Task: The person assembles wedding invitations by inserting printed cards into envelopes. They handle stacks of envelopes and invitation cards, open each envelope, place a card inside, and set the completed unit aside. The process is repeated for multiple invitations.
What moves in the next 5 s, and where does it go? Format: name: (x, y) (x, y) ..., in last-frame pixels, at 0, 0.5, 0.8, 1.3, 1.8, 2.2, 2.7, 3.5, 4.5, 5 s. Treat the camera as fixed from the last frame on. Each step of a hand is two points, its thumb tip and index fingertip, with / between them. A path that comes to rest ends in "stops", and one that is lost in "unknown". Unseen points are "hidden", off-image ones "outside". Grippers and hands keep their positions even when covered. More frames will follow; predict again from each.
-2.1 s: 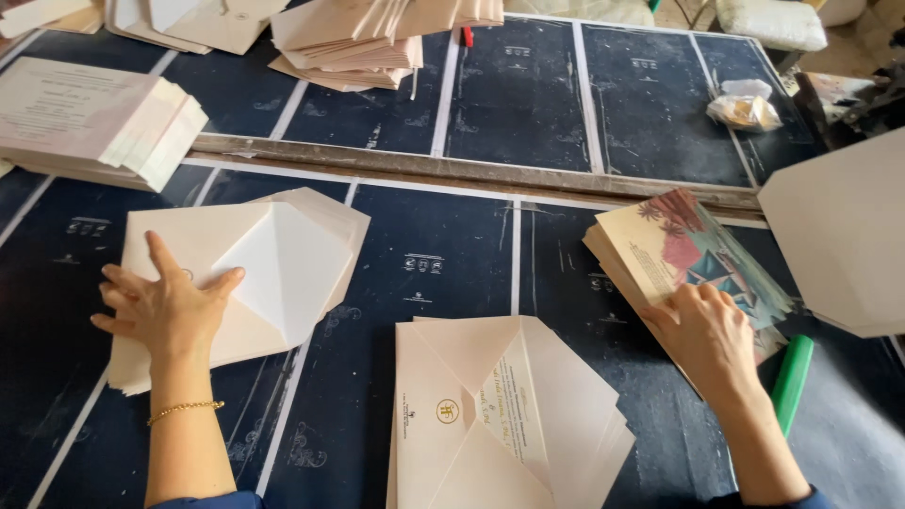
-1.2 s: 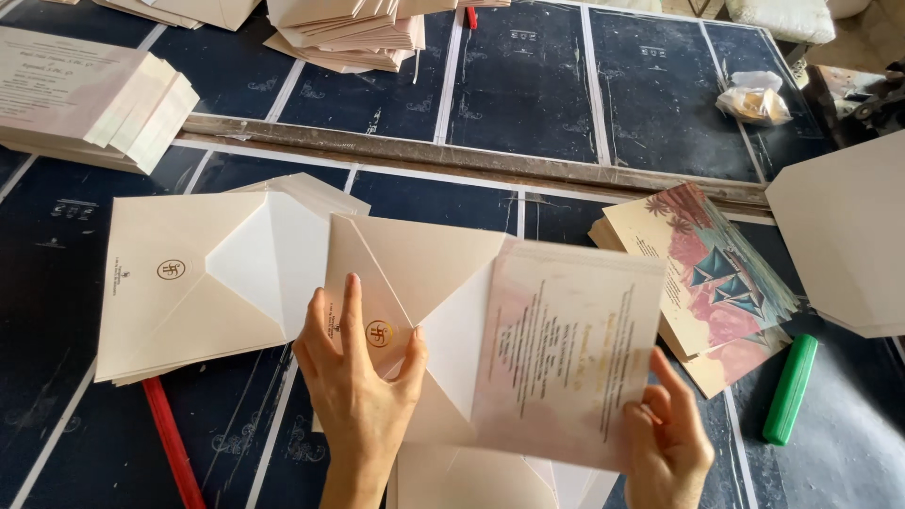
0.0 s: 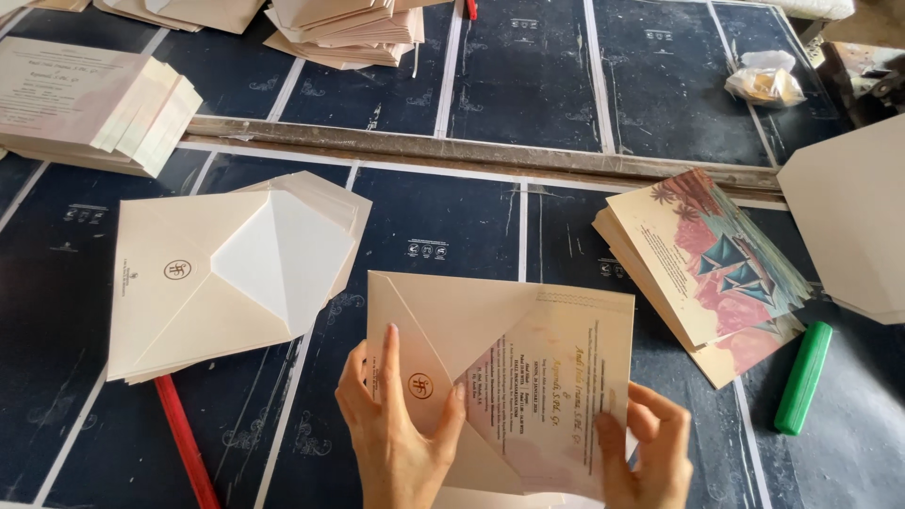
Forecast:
cream monogrammed envelope: (478, 385) (478, 392) (479, 399) (519, 406) (494, 428) (494, 428) (494, 428) hidden hidden hidden
printed sailboat invitation card: (537, 389) (535, 398) (540, 399) (520, 411) (501, 415) (501, 415) (501, 415) hidden hidden hidden
cream monogrammed envelope: (223, 280) (223, 280) (223, 280) (223, 280) (223, 280) (212, 277) (391, 315) (457, 374) (472, 378) (480, 382)
printed sailboat invitation card: (700, 259) (700, 259) (700, 259) (700, 259) (699, 261) (704, 256) (649, 264) (571, 350) (553, 367) (558, 374)
left hand: (458, 389)/(389, 329) (455, 392)/(391, 329) (462, 393)/(400, 330) (505, 410)/(442, 343) (332, 333)/(304, 292) (195, 258)/(130, 228) (381, 321)/(294, 247) (382, 361)/(351, 303) (428, 373)/(400, 318) (430, 375)/(403, 323)
right hand: (608, 418)/(627, 395) (593, 407)/(591, 393) (595, 406)/(592, 387) (546, 417)/(545, 409) (645, 301)/(687, 271) (673, 276)/(684, 277) (685, 345)/(745, 288) (642, 382)/(655, 317) (627, 391)/(629, 340) (622, 398)/(615, 360)

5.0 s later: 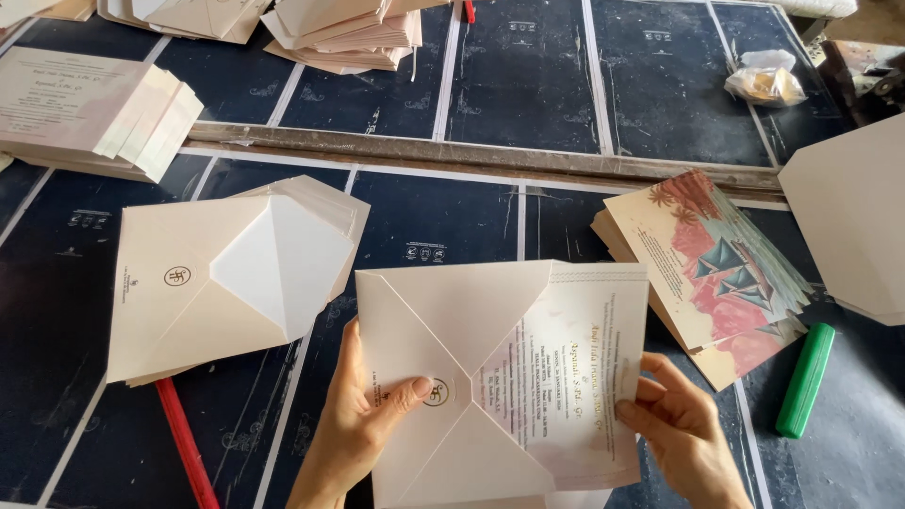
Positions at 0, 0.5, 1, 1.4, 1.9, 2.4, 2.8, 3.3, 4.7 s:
cream monogrammed envelope: (470, 385) (490, 387) (516, 389) (492, 429) (492, 429) (492, 429) hidden hidden hidden
printed sailboat invitation card: (554, 376) (528, 387) (526, 389) (504, 411) (504, 411) (504, 411) hidden hidden hidden
cream monogrammed envelope: (222, 286) (222, 286) (222, 286) (222, 286) (193, 273) (402, 341) (466, 359) (464, 371) (489, 411)
printed sailboat invitation card: (697, 262) (697, 262) (697, 262) (692, 265) (692, 265) (703, 283) (550, 366) (549, 371) (496, 404)
left hand: (426, 377)/(400, 325) (444, 385)/(405, 318) (465, 391)/(424, 324) (231, 283)/(166, 244) (183, 260)/(106, 229) (395, 335)/(334, 277) (446, 350)/(390, 292) (444, 362)/(387, 306) (475, 413)/(417, 352)
right hand: (622, 400)/(614, 362) (599, 419)/(587, 382) (579, 398)/(568, 377) (643, 298)/(696, 301) (665, 294)/(674, 300) (776, 365)/(821, 306) (636, 395)/(642, 345) (632, 399)/(630, 358) (641, 315)/(669, 291)

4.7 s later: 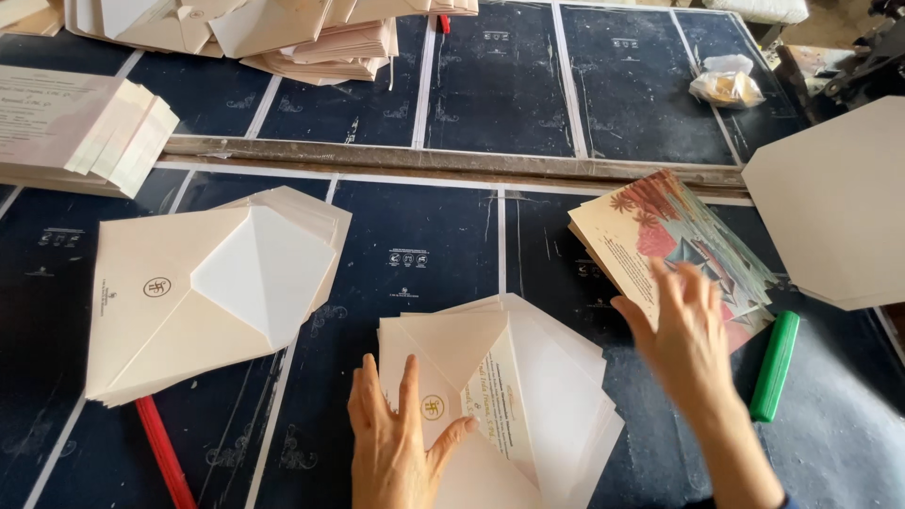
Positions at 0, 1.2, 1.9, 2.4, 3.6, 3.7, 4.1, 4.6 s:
cream monogrammed envelope: (204, 294) (176, 292) (421, 358) (452, 380) (492, 405) stops
printed sailboat invitation card: (669, 260) (557, 374) (528, 362) (514, 376) (503, 404) stops
cream monogrammed envelope: hidden hidden (201, 295) (201, 295) (201, 295) (201, 295) (186, 288) (396, 317)
printed sailboat invitation card: hidden (666, 270) (666, 270) (666, 270) (667, 265) (668, 266) (614, 277) (585, 311)
left hand: (464, 412)/(405, 355) (169, 272)/(77, 251) (418, 341)/(347, 293) (396, 354)/(355, 313) (279, 310)/(228, 269) (227, 284)/(166, 247) (168, 277)/(84, 237) (400, 324)/(335, 270)
right hand: (620, 309)/(646, 284) (629, 380)/(622, 339) (607, 373)/(611, 340) (591, 388)/(595, 353) (627, 313)/(663, 278) (621, 315)/(663, 288) (665, 348)/(632, 313) (653, 358)/(673, 310)

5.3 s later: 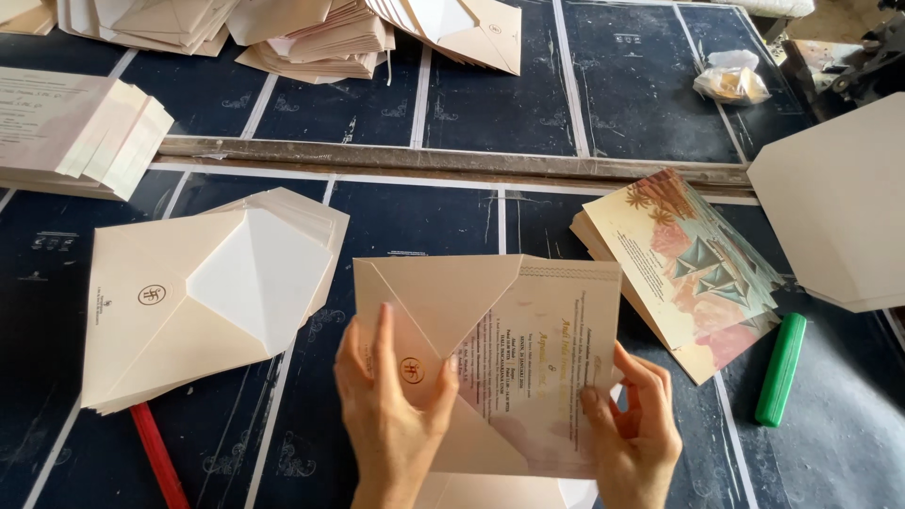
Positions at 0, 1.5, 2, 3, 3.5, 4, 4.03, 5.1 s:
cream monogrammed envelope: (455, 365) (500, 404) (466, 453) (466, 453) (466, 453) hidden hidden hidden
printed sailboat invitation card: (530, 368) (511, 406) (485, 422) (485, 422) hidden hidden hidden hidden
cream monogrammed envelope: (198, 301) (198, 301) (188, 298) (342, 356) (398, 364) (444, 378) (452, 383) (461, 435)
printed sailboat invitation card: (677, 257) (677, 257) (676, 261) (680, 263) (570, 349) (512, 377) (507, 380) (479, 405)
left hand: (443, 361)/(381, 308) (489, 408)/(422, 336) (188, 282)/(89, 252) (322, 342)/(255, 280) (404, 354)/(340, 306) (444, 372)/(382, 313) (449, 374)/(388, 315) (163, 279)/(64, 241)
right hand: (595, 392)/(617, 348) (539, 418)/(556, 371) (626, 300)/(674, 264) (669, 291)/(670, 263) (652, 393)/(668, 334) (593, 412)/(597, 351) (585, 415)/(590, 353) (646, 285)/(661, 279)

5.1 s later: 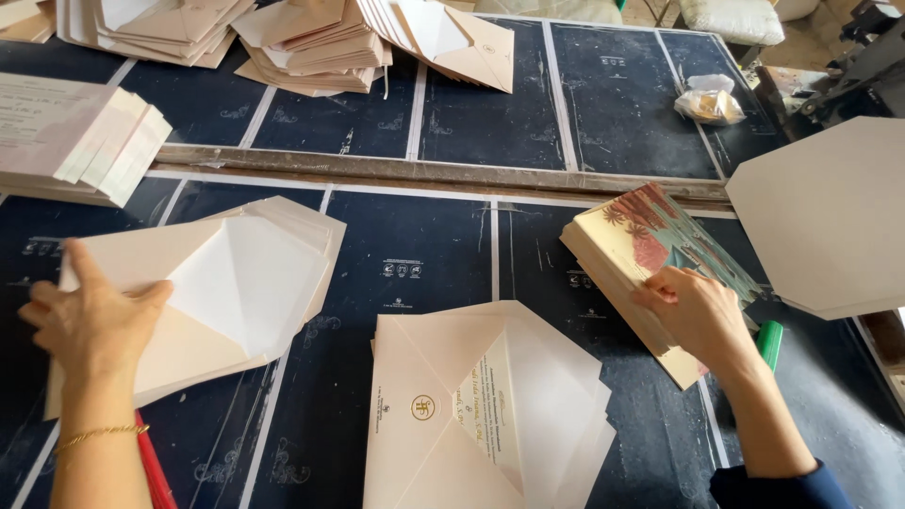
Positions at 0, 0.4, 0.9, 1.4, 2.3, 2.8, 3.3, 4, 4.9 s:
cream monogrammed envelope: (181, 308) (341, 326) (411, 349) (429, 357) (437, 368) (483, 387) (476, 404) (476, 404) hidden
printed sailboat invitation card: (665, 269) (629, 283) (524, 361) (526, 360) (502, 369) (487, 391) (483, 394) (483, 394) hidden
cream monogrammed envelope: hidden (192, 303) (192, 303) (192, 303) (192, 303) (192, 303) (192, 303) (222, 282) (424, 368)
printed sailboat invitation card: hidden hidden (664, 264) (664, 264) (664, 264) (664, 264) (664, 264) (663, 235) (547, 355)
left hand: (167, 281)/(69, 242) (316, 310)/(248, 263) (411, 342)/(354, 293) (424, 349)/(363, 302) (423, 363)/(358, 313) (467, 393)/(396, 335) (225, 299)/(151, 257) (202, 270)/(132, 225) (337, 348)/(310, 298)
right hand: (637, 292)/(651, 286) (700, 335)/(730, 280) (599, 373)/(606, 326) (597, 374)/(606, 332) (564, 392)/(574, 361) (524, 410)/(530, 384) (626, 297)/(655, 255) (692, 260)/(674, 242) (625, 345)/(630, 297)

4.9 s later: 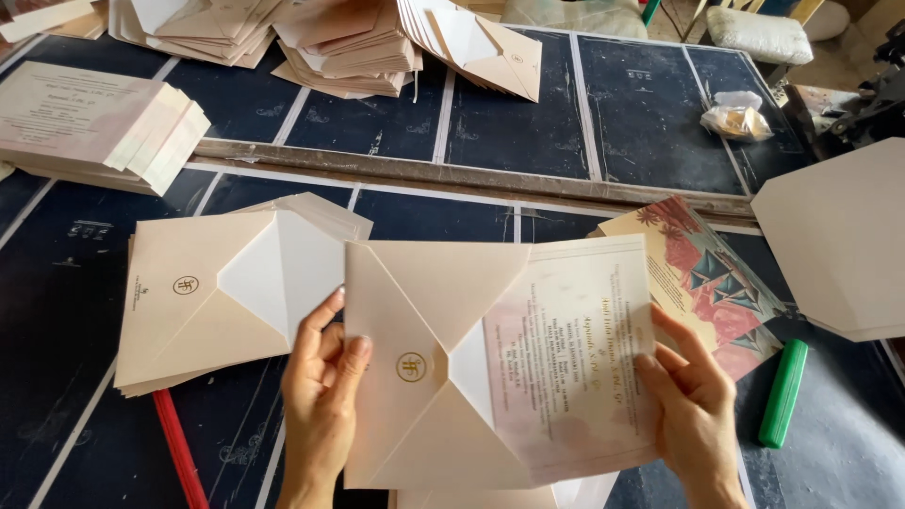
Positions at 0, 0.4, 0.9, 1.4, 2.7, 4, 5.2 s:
cream monogrammed envelope: (452, 365) (467, 359) (467, 372) (487, 358) (497, 358) (500, 411) (500, 411)
printed sailboat invitation card: (568, 361) (543, 349) (560, 361) (570, 358) (573, 361) (514, 398) (514, 398)
cream monogrammed envelope: (229, 294) (229, 294) (229, 294) (229, 294) (229, 294) (231, 292) (400, 335)
printed sailboat invitation card: (693, 276) (693, 276) (693, 276) (693, 276) (693, 276) (688, 270) (593, 312)
left hand: (365, 342)/(339, 292) (427, 373)/(372, 298) (409, 369)/(364, 303) (441, 381)/(388, 308) (404, 364)/(386, 323) (233, 276)/(159, 237) (409, 315)/(340, 257)
right hand: (647, 354)/(654, 306) (607, 362)/(616, 317) (611, 370)/(618, 324) (618, 376)/(624, 354) (611, 384)/(610, 374) (655, 284)/(675, 293) (651, 364)/(688, 316)

